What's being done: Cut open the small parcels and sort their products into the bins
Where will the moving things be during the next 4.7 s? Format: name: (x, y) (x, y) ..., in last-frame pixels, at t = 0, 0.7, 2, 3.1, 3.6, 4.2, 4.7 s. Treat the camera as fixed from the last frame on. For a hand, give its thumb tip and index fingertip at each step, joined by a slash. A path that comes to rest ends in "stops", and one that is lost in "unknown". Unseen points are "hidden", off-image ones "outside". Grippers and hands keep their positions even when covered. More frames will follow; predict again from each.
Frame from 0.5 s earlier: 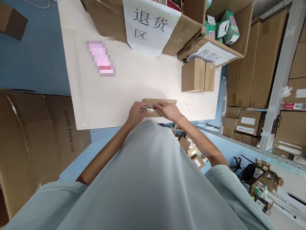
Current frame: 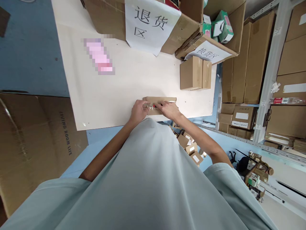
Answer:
small taped cardboard parcel with white label: (159, 106) (162, 106) (172, 103) (170, 100) (169, 100) (173, 101) (168, 103)
red and black utility knife: (159, 105) (176, 105) (187, 106) (173, 109) (165, 109) (183, 105) (188, 108)
left hand: (148, 108)/(150, 104) (147, 108)/(148, 103) (171, 112)/(176, 93) (163, 98)/(159, 94) (163, 98)/(160, 94) (168, 114)/(161, 90) (175, 112)/(177, 96)
right hand: (161, 107)/(155, 104) (171, 105)/(168, 106) (182, 106)/(178, 107) (169, 112)/(166, 105) (164, 112)/(162, 105) (180, 108)/(178, 101) (184, 109)/(180, 105)

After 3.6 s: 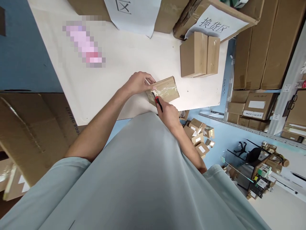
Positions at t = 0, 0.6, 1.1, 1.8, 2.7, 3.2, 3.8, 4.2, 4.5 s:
red and black utility knife: (158, 102) (178, 97) (183, 99) (179, 96) (178, 99) (181, 102) (180, 100) (178, 94) (177, 95)
left hand: (157, 89)/(155, 84) (165, 106)/(154, 79) (174, 104)/(175, 86) (177, 102)/(175, 87) (175, 102)/(176, 87) (177, 103)/(175, 87) (174, 95)/(173, 86) stops
right hand: (158, 104)/(157, 97) (177, 99)/(175, 92) (183, 100)/(179, 96) (180, 98)/(177, 94) (181, 104)/(179, 99) (183, 104)/(182, 101) (181, 102)/(180, 97) (180, 97)/(177, 95) (176, 99)/(174, 98)

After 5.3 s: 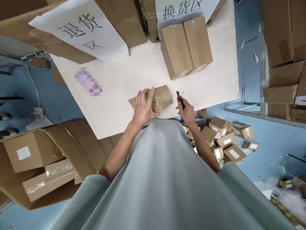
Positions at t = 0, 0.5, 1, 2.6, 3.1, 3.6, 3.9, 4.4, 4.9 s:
small taped cardboard parcel with white label: (152, 100) (148, 98) (146, 98) (145, 98) (145, 98) (145, 99) (142, 102) (129, 109) (146, 106)
red and black utility knife: (181, 101) (174, 98) (169, 100) (165, 101) (160, 97) (165, 103) (169, 106) (157, 103) (165, 102)
left hand: (160, 110)/(154, 87) (153, 110)/(145, 93) (157, 95)/(154, 88) (157, 94)/(156, 89) (158, 95)/(157, 88) (156, 95)/(158, 86) (150, 99)/(151, 91) (119, 118)/(113, 108) (136, 113)/(131, 103)
right hand: (179, 101)/(178, 99) (172, 99)/(171, 96) (167, 102)/(165, 96) (164, 104)/(164, 95) (153, 103)/(158, 93) unknown

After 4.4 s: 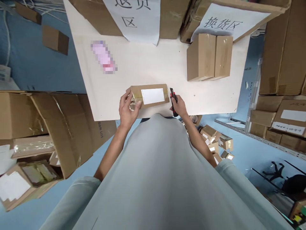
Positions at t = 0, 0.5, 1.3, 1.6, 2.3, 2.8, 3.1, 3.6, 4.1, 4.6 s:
small taped cardboard parcel with white label: (150, 96) (163, 98) (163, 97) (164, 98) (164, 97) (162, 98) (165, 97) (159, 98) (160, 95) (162, 96)
red and black utility knife: (174, 98) (183, 99) (156, 100) (155, 100) (194, 96) (181, 99) (181, 100) (181, 98) (179, 93) (167, 102)
left hand: (140, 102)/(134, 90) (151, 102)/(148, 92) (152, 102)/(151, 94) (151, 102)/(151, 94) (151, 102)/(149, 95) (154, 96)/(149, 94) (165, 99)/(154, 87) (148, 99)/(140, 87) (151, 101)/(150, 91) (152, 91)/(153, 88)
right hand: (172, 96)/(171, 98) (181, 100)/(180, 99) (162, 100)/(156, 97) (161, 99)/(156, 97) (192, 97)/(186, 96) (182, 100)/(178, 98) (183, 100)/(177, 99) (181, 97)/(177, 98) (177, 93)/(174, 92) (165, 105)/(165, 97)

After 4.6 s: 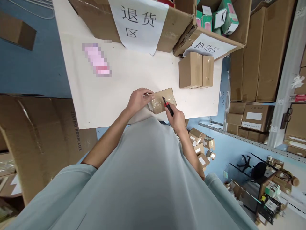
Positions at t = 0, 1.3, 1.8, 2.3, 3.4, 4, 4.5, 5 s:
red and black utility knife: (168, 107) (156, 121) (186, 109) (191, 100) (198, 105) (204, 108) stops
left hand: (154, 96)/(153, 94) (153, 97)/(154, 95) (170, 102)/(172, 99) (173, 100)/(174, 101) (173, 102)/(172, 102) (155, 106)/(147, 99) (155, 106)/(147, 98) (154, 103)/(147, 95)
right hand: (167, 108)/(166, 102) (159, 124)/(161, 118) (179, 111)/(178, 105) (177, 104)/(175, 99) (186, 109)/(185, 104) (178, 100)/(176, 94) (172, 102)/(166, 89) (176, 94)/(170, 90)

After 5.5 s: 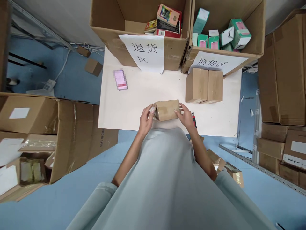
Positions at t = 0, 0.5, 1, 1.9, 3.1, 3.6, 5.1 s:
small taped cardboard parcel with white label: (166, 111) (171, 111) (163, 113) (164, 112) (164, 117) (163, 112) (161, 120)
green and white product box: hidden hidden hidden hidden (172, 115) (172, 115) (170, 102)
left hand: (152, 110)/(152, 104) (153, 107)/(157, 111) (148, 110)/(149, 114) (154, 123)/(149, 108) (151, 120)/(150, 113) (155, 120)/(159, 111) (170, 101)/(164, 81)
right hand: (175, 110)/(178, 102) (190, 112)/(188, 108) (179, 113)/(179, 108) (178, 103)/(178, 103) (176, 123)/(175, 120) (171, 124)/(175, 104) (166, 117)/(184, 98)

